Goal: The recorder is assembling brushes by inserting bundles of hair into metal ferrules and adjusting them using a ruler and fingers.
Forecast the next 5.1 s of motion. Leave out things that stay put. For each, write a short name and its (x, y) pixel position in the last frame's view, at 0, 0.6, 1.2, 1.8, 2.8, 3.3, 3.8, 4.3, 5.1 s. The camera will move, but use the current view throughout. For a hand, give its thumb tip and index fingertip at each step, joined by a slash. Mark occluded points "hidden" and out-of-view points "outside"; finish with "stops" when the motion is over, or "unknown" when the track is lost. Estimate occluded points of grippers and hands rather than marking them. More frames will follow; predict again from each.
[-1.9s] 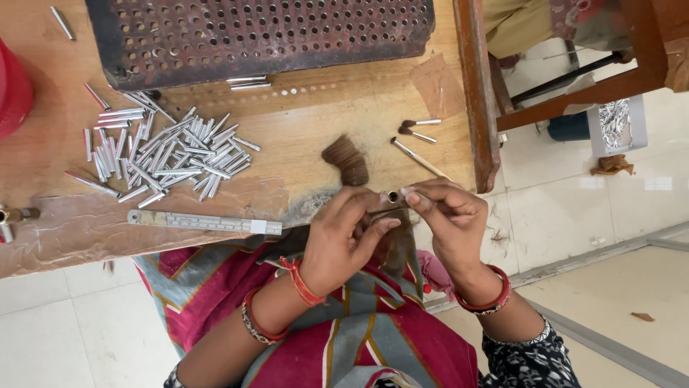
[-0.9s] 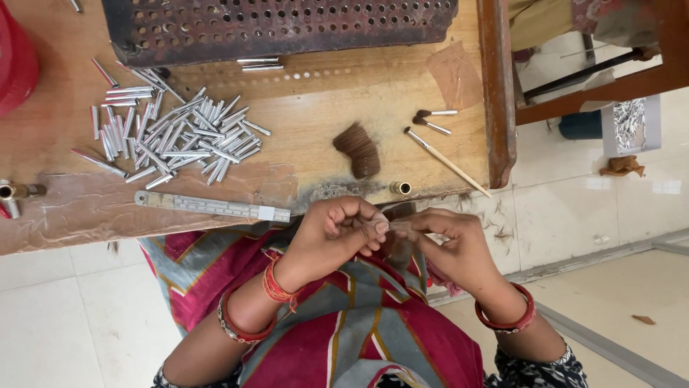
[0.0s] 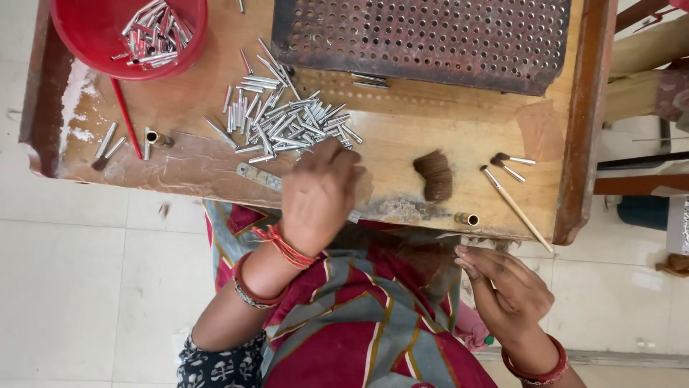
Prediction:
wooden-handled brush: (518, 209) (518, 209) (518, 209) (518, 209) (518, 209) (518, 209) (518, 209) (483, 243) (516, 208)
silver metal ferrule: hidden (434, 241) (450, 257) (445, 242) (444, 247) (447, 244) (438, 230) (425, 204) (436, 211)
left hand: (359, 173)/(356, 166) (426, 238)/(429, 230) (436, 247)/(435, 241) (430, 234)/(429, 228) (434, 244)/(432, 233) (433, 242)/(431, 233) (433, 234)/(433, 223) (426, 209)/(428, 199) (430, 221)/(434, 207)
right hand: (464, 259)/(466, 249) (468, 261)/(468, 253) (463, 263)/(466, 253) (461, 250)/(461, 233) (459, 262)/(464, 242) (451, 267)/(462, 241) (473, 227)/(480, 213) (478, 248)/(480, 237) (512, 211)/(513, 198)

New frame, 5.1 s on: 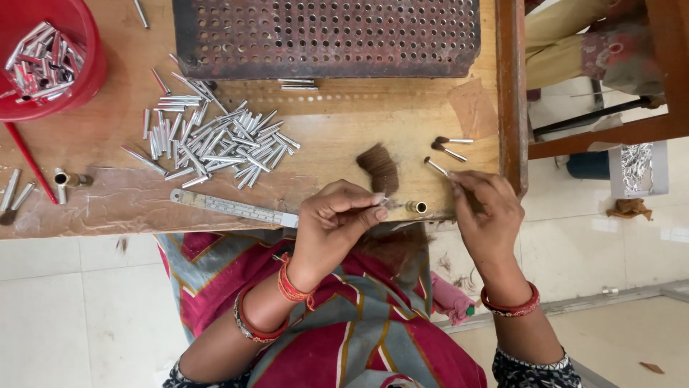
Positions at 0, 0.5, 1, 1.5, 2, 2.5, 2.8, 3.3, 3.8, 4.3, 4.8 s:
brass shaping cup: (417, 207) (417, 207) (417, 207) (417, 207) (417, 207) (417, 207) (417, 207) (428, 192) stops
silver metal ferrule: (383, 202) (397, 219) (400, 217) (382, 233) (319, 231) (314, 231) (437, 153) (456, 144) stops
small tuft of brown hair: hidden hidden hidden (371, 237) (305, 227) (300, 226) (422, 142) (438, 136) stops
left hand: (379, 212)/(380, 198) (397, 228)/(394, 216) (399, 232)/(396, 219) (363, 269)/(369, 257) (271, 234)/(266, 214) (281, 238)/(273, 217) (313, 212)/(304, 194) (379, 176)/(380, 151) (378, 177)/(383, 159) (385, 193)/(393, 146) (385, 189)/(386, 149)
right hand: (459, 186)/(457, 174) (408, 220)/(410, 214) (410, 219)/(412, 214) (392, 242)/(389, 228) (334, 239)/(325, 227) (330, 239)/(320, 227) (446, 169)/(447, 154) (425, 204)/(428, 189) (420, 204)/(396, 190) (400, 213)/(398, 206) (403, 214)/(400, 207)

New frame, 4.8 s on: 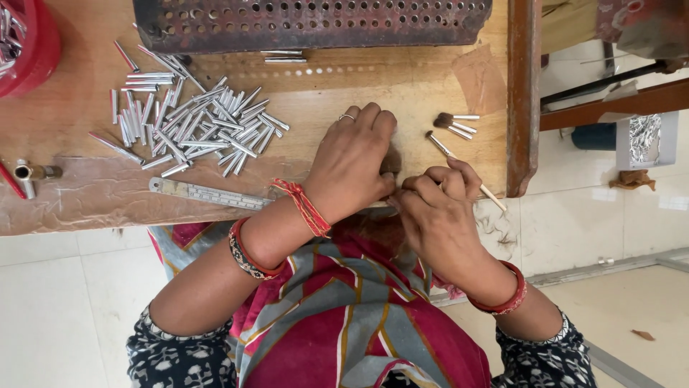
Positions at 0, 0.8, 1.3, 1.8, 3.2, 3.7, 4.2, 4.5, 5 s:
brass shaping cup: (426, 177) (426, 177) (426, 177) (426, 177) (428, 194) (419, 188) stops
small tuft of brown hair: hidden (377, 209) (394, 220) (402, 219) (421, 193) hidden hidden hidden hidden
left hand: (383, 177)/(385, 133) (367, 210)/(363, 194) (391, 224)/(391, 222) (400, 226)/(401, 226) (413, 204)/(427, 163) (421, 204)/(412, 178) (413, 198)/(408, 181) (409, 199)/(408, 179) (418, 209)/(409, 186)
right hand: (401, 204)/(398, 196) (395, 216)/(392, 203) (404, 237)/(413, 210) (430, 229)/(435, 223) (427, 206)/(442, 177) (427, 201)/(427, 179) (428, 198)/(425, 172) (418, 201)/(421, 174) (437, 189)/(437, 183)

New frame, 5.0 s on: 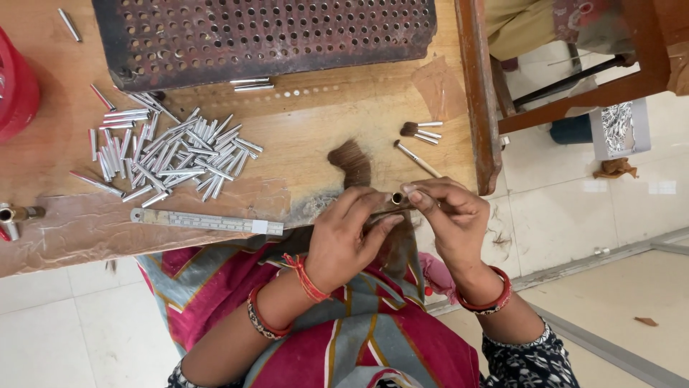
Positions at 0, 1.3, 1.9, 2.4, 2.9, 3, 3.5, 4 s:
silver metal ferrule: hidden hidden hidden (361, 224) (383, 243) (382, 243) (374, 232) (374, 232)
left hand: (394, 218)/(383, 197) (380, 248)/(381, 250) (248, 172)/(234, 168) (358, 232)/(366, 222) (366, 231)/(368, 226) (366, 232)/(367, 226) (358, 225)/(355, 217) (357, 227)/(355, 219)
right hand: (413, 197)/(411, 191) (391, 255)/(385, 239) (392, 241)/(389, 232) (401, 243)/(397, 234) (401, 246)/(400, 238) (397, 247)/(397, 238) (392, 236)/(385, 220) (378, 253)/(386, 205)

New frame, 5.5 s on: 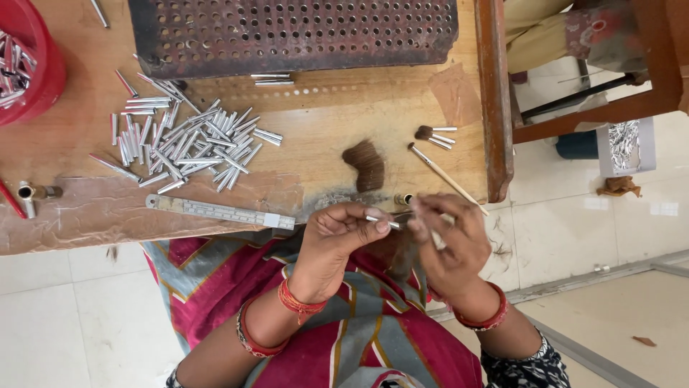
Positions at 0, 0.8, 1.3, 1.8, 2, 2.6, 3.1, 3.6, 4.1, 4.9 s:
wooden-handled brush: (448, 179) (421, 238) (427, 224) (449, 178) stops
silver metal ferrule: (382, 222) (368, 203) (363, 194) (391, 223) (389, 223) (396, 229) (383, 236) (323, 238) (301, 231) (449, 150)
small tuft of brown hair: (403, 228) hidden hidden hidden hidden hidden (375, 236) (310, 235) (287, 230) (430, 142)
left hand: (379, 228)/(376, 215) (369, 208)/(368, 197) (368, 206)/(364, 196) (388, 234)/(384, 222) (390, 234)/(386, 224) (393, 245)/(391, 232) (373, 253)/(367, 241) (275, 243)/(270, 227) (255, 246)/(259, 225) (350, 180)/(342, 161)
right hand: (408, 222)/(411, 208) (414, 237)/(410, 222) (416, 225)/(412, 211) (401, 227)/(402, 212) (398, 228)/(399, 219) (405, 231)/(409, 227) (388, 245)/(390, 236) (336, 246)/(328, 231) (317, 241)/(306, 231) (455, 163)/(458, 151)

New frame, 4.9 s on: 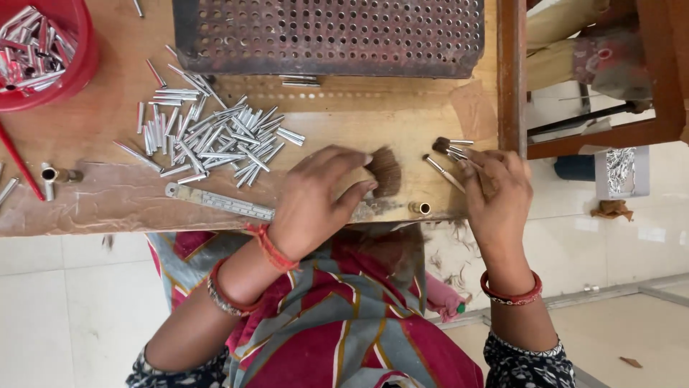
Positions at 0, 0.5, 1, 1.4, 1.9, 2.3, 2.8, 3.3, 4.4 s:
small tuft of brown hair: hidden hidden hidden hidden (383, 209) (378, 222) (391, 230) (415, 232) (425, 201)
left hand: (365, 180)/(359, 160) (383, 191)/(383, 172) (381, 195)/(389, 152) (390, 205)/(384, 157) (375, 188)/(363, 152) (364, 218)/(360, 208) (385, 234)/(385, 235) (408, 237)/(412, 240) (415, 215)/(424, 195)
right hand: (465, 170)/(468, 159) (406, 221)/(408, 203) (398, 217)/(397, 209) (399, 219)/(398, 212) (397, 220)/(391, 203) (391, 229)/(390, 217) (398, 245)/(402, 226) (431, 239)/(431, 233) (434, 219)/(448, 193)

